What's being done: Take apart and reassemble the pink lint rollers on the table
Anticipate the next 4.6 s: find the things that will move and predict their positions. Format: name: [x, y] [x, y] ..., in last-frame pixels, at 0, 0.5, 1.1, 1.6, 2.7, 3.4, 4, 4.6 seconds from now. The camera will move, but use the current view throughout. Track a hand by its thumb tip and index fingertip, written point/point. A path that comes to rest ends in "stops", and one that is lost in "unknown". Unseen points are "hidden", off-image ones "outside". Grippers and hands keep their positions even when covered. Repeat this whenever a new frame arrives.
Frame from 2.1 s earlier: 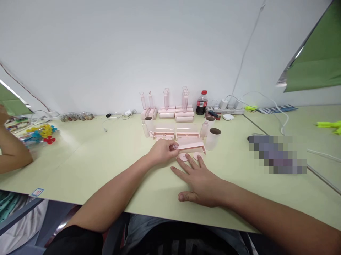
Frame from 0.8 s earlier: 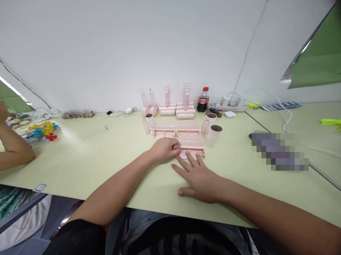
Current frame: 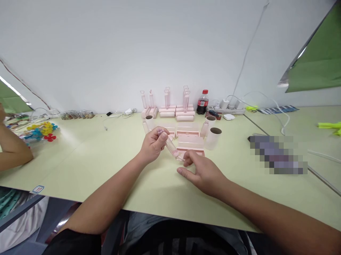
clear pink roller handle: [168, 143] [174, 144] [166, 138] [171, 140] [226, 141] [219, 144] hidden hidden
pink handle cap with loop: [180, 157] [188, 156] [203, 144] [214, 152] [212, 155] [212, 155] [212, 155] hidden
left hand: [167, 132]/[168, 137] [176, 140]/[177, 145] [163, 128]/[169, 139] [178, 142]/[175, 141] [182, 150]/[184, 148] [177, 145]/[178, 147] [171, 135]/[172, 135] [149, 99]/[147, 91]
right hand: [179, 169]/[182, 161] [184, 159]/[184, 166] [201, 146]/[218, 153] [216, 154]/[223, 154] [229, 134]/[232, 136] [219, 137]/[229, 134] [215, 136]/[222, 143] [199, 151]/[203, 157]

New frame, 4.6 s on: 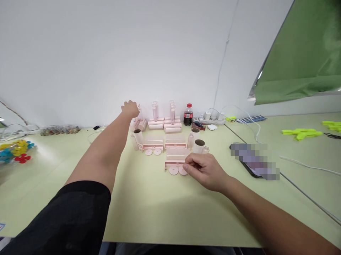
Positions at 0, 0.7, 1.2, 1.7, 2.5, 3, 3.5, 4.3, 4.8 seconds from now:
pink roller frame: [132, 127] [132, 126] [137, 108] [193, 144] [191, 150] [189, 151] [179, 158] [172, 167] [178, 162]
clear pink roller handle: [130, 117] [129, 117] [131, 93] [191, 124] [217, 154] [211, 152] [199, 157] [194, 174] [183, 190]
pink handle cap with loop: hidden hidden [125, 79] [192, 103] [242, 157] [234, 153] [217, 159] [215, 183] [191, 208]
clear roller cover: hidden hidden [137, 114] [189, 152] [153, 146] [158, 157] hidden hidden hidden
white lint paper roll: hidden hidden hidden hidden [183, 149] [182, 149] [173, 155] [164, 164] [169, 161]
left hand: [138, 113]/[136, 106] [130, 111]/[128, 106] [122, 71]/[123, 68] [181, 105]/[175, 90] [158, 148]/[153, 133] [158, 165]/[161, 153] [164, 149]/[163, 140] [170, 156]/[163, 146] [174, 166]/[177, 151]
right hand: [185, 165]/[190, 171] [184, 167]/[185, 171] [183, 160]/[180, 148] [192, 152]/[198, 140] [207, 144]/[205, 143] [203, 143]/[203, 141] [195, 148]/[191, 151] [178, 181]/[171, 153] [187, 163]/[181, 154]

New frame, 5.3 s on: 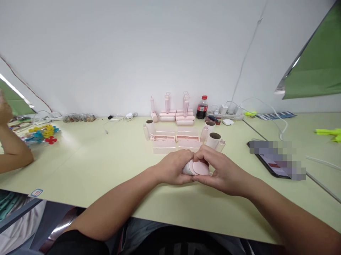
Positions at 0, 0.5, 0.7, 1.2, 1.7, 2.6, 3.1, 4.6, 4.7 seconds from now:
pink roller frame: [201, 168] [204, 168] [202, 165] [203, 165] [195, 173] [201, 174] [200, 170] [206, 190] [206, 191]
white lint paper roll: [188, 168] [187, 167] [185, 164] [187, 162] [176, 143] [184, 144] [182, 139] [186, 169] [185, 170]
pink round end disc: hidden [192, 166] [191, 163] [190, 161] [166, 135] [166, 138] [165, 138] [177, 152] [173, 150]
pink round end disc: hidden hidden hidden hidden hidden [200, 149] [204, 140] [188, 154] [184, 155]
left hand: [200, 181]/[196, 165] [200, 181]/[202, 167] [199, 178]/[201, 163] [197, 174]/[196, 158] [176, 137]/[171, 133] [177, 139]/[167, 135] [176, 135]/[168, 136] [189, 156]/[185, 156] [182, 155]/[179, 155]
right hand: [196, 174]/[196, 166] [199, 173]/[202, 167] [196, 171]/[200, 164] [199, 168]/[199, 163] [201, 160]/[193, 158] [199, 153]/[193, 143] [208, 145]/[199, 142] [197, 163]/[183, 163] [197, 162]/[183, 162]

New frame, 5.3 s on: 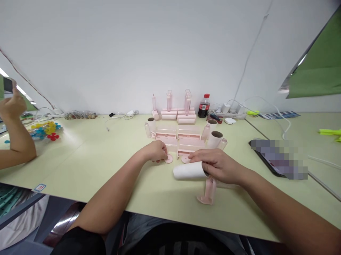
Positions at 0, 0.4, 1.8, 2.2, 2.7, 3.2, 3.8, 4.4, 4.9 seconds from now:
pink roller frame: [209, 190] [208, 185] [204, 175] [203, 175] [204, 174] [200, 180] [188, 162] [188, 165] [165, 142]
clear pink roller handle: [225, 185] [226, 182] hidden hidden hidden hidden [197, 162] [197, 164] [195, 154]
white lint paper roll: [190, 171] [194, 170] [145, 134] [147, 136] [146, 135] stops
left hand: [166, 160]/[165, 157] [162, 162]/[162, 158] [148, 127]/[141, 119] [150, 133]/[144, 123] [158, 127]/[157, 125] [207, 177]/[206, 177] [192, 163]/[195, 161] [192, 166]/[192, 165] [168, 141]/[167, 142]
right hand: [203, 163]/[188, 165] [207, 162]/[195, 164] [202, 154]/[195, 146] [202, 154]/[195, 148] [206, 153]/[198, 145] [210, 161]/[201, 148] [193, 167]/[195, 171] [195, 169]/[194, 172] [195, 158]/[203, 164]

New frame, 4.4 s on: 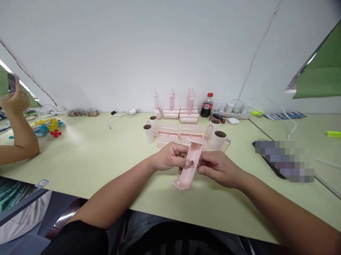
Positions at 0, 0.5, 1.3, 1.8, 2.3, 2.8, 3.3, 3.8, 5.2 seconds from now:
pink roller frame: [190, 165] [167, 141] [171, 152] [170, 154] [167, 153] [167, 152] [168, 153] stops
clear pink roller handle: [199, 164] [198, 154] [153, 184] [155, 186] [161, 201] [155, 181] [155, 183] [156, 178] [154, 178]
pink round end disc: [170, 159] [170, 159] [170, 159] [170, 159] [176, 169] [169, 159] stops
left hand: [194, 166]/[194, 164] [170, 140]/[169, 141] [163, 150]/[163, 151] [165, 151]/[166, 151] [157, 156]/[158, 148] [158, 162]/[157, 150] [158, 156]/[159, 150] [160, 162]/[159, 154] [157, 162]/[160, 152]
right hand: [197, 169]/[196, 172] [197, 158]/[205, 164] [150, 188]/[156, 178] [152, 191]/[159, 184] [159, 207]/[165, 194] [152, 186]/[159, 177] [152, 188]/[160, 178] [154, 182]/[160, 174] [151, 182]/[159, 173]

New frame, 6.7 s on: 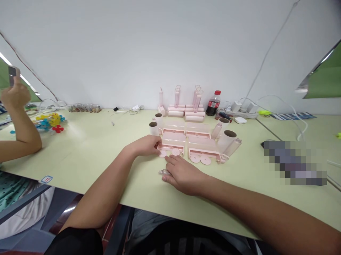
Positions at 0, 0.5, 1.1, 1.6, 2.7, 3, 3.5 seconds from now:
clear pink roller handle: [164, 173] [164, 171] [164, 171] [163, 170] [190, 136] [193, 138] [192, 137]
pink handle cap with loop: hidden hidden hidden hidden [173, 143] [172, 144] [156, 132]
left hand: [159, 153]/[158, 149] [158, 155]/[160, 148] [159, 154]/[159, 151] [161, 151]/[160, 152] [178, 145]/[170, 154] [180, 149]/[173, 155] [159, 133]/[153, 140]
right hand: [162, 178]/[166, 171] [162, 177]/[166, 171] [162, 175]/[166, 169] [161, 174]/[165, 168] [194, 130]/[190, 133] [187, 133]/[185, 139] [188, 136]/[188, 135]

